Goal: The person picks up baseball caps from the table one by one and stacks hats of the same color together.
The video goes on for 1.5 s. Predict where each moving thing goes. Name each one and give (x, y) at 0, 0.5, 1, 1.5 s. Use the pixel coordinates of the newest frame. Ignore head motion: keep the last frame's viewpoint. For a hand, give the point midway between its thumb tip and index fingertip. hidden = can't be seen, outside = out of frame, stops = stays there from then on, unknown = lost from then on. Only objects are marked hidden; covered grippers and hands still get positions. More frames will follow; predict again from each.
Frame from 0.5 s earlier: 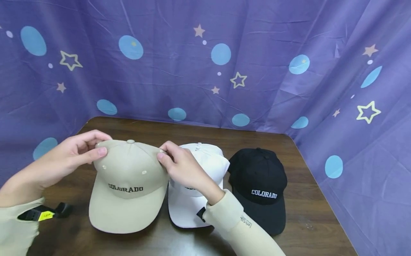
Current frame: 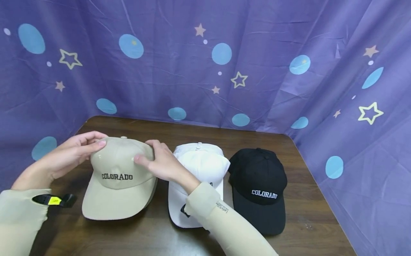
left hand: (103, 143) (110, 149) (111, 147) (107, 147)
right hand: (137, 149) (140, 157) (139, 157) (136, 157)

